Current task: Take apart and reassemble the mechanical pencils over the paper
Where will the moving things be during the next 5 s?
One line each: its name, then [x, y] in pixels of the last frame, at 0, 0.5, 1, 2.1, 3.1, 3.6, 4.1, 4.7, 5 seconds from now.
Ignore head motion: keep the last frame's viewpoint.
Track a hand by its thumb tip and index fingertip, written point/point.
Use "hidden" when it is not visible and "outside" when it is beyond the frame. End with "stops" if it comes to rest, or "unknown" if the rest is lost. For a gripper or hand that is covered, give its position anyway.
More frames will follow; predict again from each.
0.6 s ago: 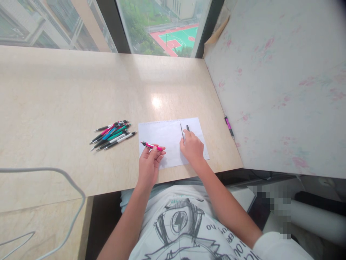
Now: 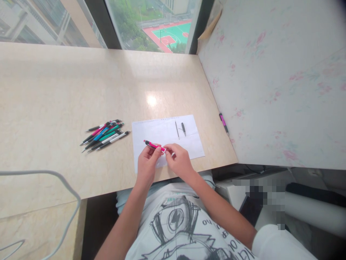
pink pen barrel: [155, 147] [161, 147] [158, 144] [157, 143] [157, 143] [163, 142] [168, 134] [167, 129] [167, 130]
left hand: [161, 148]/[160, 147] [167, 147]/[167, 145] [163, 146]/[161, 142] [162, 144]/[160, 142] [162, 145]/[160, 142] [165, 147]/[162, 141] [165, 149]/[165, 145] [165, 149]/[166, 145] [160, 148]/[162, 148]
right hand: [167, 153]/[162, 150] [167, 146]/[163, 146] [168, 144]/[166, 145] [173, 135]/[172, 137] [173, 135]/[170, 134] [167, 150]/[164, 142] [170, 142]/[167, 133] [169, 138]/[167, 130] [180, 140]/[179, 146]

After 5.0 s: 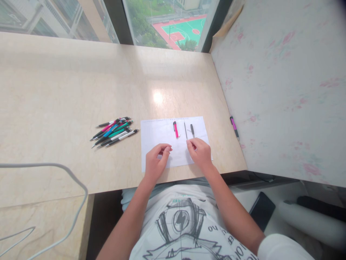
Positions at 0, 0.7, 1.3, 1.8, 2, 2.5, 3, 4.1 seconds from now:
pink pen barrel: [176, 130] [176, 130] [176, 130] [176, 130] [176, 130] [175, 129] [169, 146] [159, 147]
left hand: [168, 149]/[171, 149] [167, 157]/[169, 153] [167, 156]/[169, 153] [168, 156]/[170, 153] [168, 157]/[170, 153] [163, 160]/[169, 153] [171, 149]/[171, 148] [159, 145]/[159, 146]
right hand: [189, 141]/[187, 147] [196, 152]/[192, 151] [197, 152]/[193, 151] [197, 152]/[193, 151] [197, 151]/[193, 151] [174, 132]/[178, 131] [174, 150]/[172, 150] [179, 143]/[176, 144]

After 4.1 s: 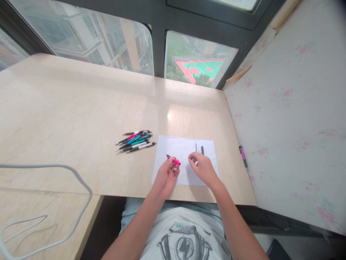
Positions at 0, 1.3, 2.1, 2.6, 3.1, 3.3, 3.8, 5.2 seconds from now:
thin ink refill: [196, 149] [196, 149] [196, 149] [196, 149] [196, 149] [196, 149] [196, 149] [193, 161]
small white plastic pen part: [189, 157] [190, 164] [195, 163] [186, 161] [186, 163] hidden hidden hidden
left hand: [174, 158]/[174, 159] [181, 161]/[181, 160] [173, 158]/[175, 158] [176, 159]/[177, 159] [178, 160]/[179, 160] [177, 160]/[178, 160] [177, 159]/[177, 159] [177, 155]/[176, 155]
right hand: [191, 160]/[189, 160] [191, 166]/[189, 168] [196, 164]/[195, 167] [189, 165]/[185, 164] [189, 166]/[183, 166] [192, 165]/[188, 166] [198, 161]/[200, 155] [198, 165]/[195, 166]

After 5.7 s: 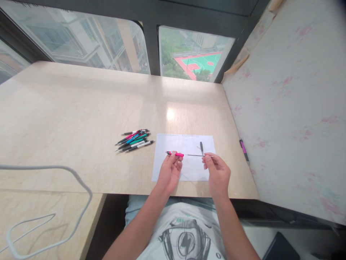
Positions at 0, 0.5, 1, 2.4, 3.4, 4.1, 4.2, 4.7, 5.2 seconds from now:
thin ink refill: [196, 155] [196, 156] [195, 157] [187, 155] [190, 156] [192, 158] [192, 158] [191, 157] [185, 153]
small metal spring: [198, 147] [198, 147] [198, 147] [198, 147] [198, 155] [193, 158] [193, 158] [192, 157] hidden
left hand: [175, 154]/[175, 154] [178, 156]/[177, 154] [181, 157]/[180, 157] [174, 157]/[174, 156] [176, 157]/[177, 156] [181, 158]/[182, 158] [181, 158]/[182, 158] [180, 157]/[181, 158] [172, 154]/[173, 154]
right hand: [207, 157]/[205, 155] [207, 157]/[206, 156] [203, 157]/[201, 158] [200, 148]/[198, 150] [201, 157]/[201, 155] [195, 160]/[194, 158] [195, 160]/[195, 159] [193, 159]/[193, 158] [202, 155]/[203, 152]

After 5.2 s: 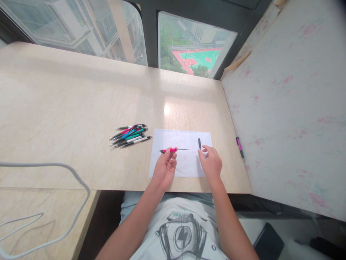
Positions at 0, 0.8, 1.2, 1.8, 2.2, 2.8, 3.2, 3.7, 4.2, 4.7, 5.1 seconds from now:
pink pen barrel: [169, 150] [169, 151] [169, 152] [175, 153] [173, 153] [175, 155] stops
black pen grip with tip: [200, 144] [199, 151] [196, 152] [191, 155] [190, 155] [192, 158] [192, 160] stops
left hand: [170, 151]/[171, 150] [171, 150]/[171, 150] [172, 151]/[172, 150] [179, 153]/[176, 152] [179, 154]/[176, 153] [181, 155]/[179, 155] [181, 156]/[180, 156] stops
right hand: [200, 152]/[200, 149] [207, 153]/[205, 151] [204, 154]/[202, 152] [197, 157]/[196, 155] [196, 157]/[195, 157] [200, 157]/[197, 165] [198, 158]/[198, 170] [199, 158]/[198, 170] [199, 158]/[198, 169] [198, 159]/[198, 170] [197, 160]/[195, 169]

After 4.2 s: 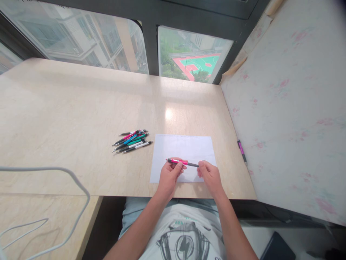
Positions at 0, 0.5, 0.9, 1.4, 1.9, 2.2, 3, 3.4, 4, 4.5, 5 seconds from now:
pink pen barrel: [177, 161] [177, 162] [177, 162] [177, 161] [177, 161] [177, 161] [212, 157] [231, 162] [232, 160] [227, 157] [236, 160]
black pen grip with tip: [194, 165] [193, 166] [192, 166] [192, 165] [192, 164] [193, 166] [201, 170] [213, 171] [214, 169] [212, 167] [216, 168]
left hand: [183, 162]/[182, 161] [184, 163]/[182, 162] [183, 162]/[181, 161] [182, 161]/[181, 160] [182, 161]/[181, 160] [183, 162]/[182, 160] [196, 177]/[196, 179] [185, 166]/[186, 169] [191, 170]/[191, 172] [190, 170]/[191, 172] [186, 169]/[190, 166]
right hand: [199, 162]/[199, 174] [199, 163]/[199, 175] [198, 165]/[196, 173] [196, 165]/[196, 171] [198, 165]/[198, 175] [198, 165]/[199, 179] [216, 154]/[213, 154] [240, 153]/[238, 168] [242, 152]/[237, 162] [230, 153]/[230, 149] [247, 154]/[236, 166]

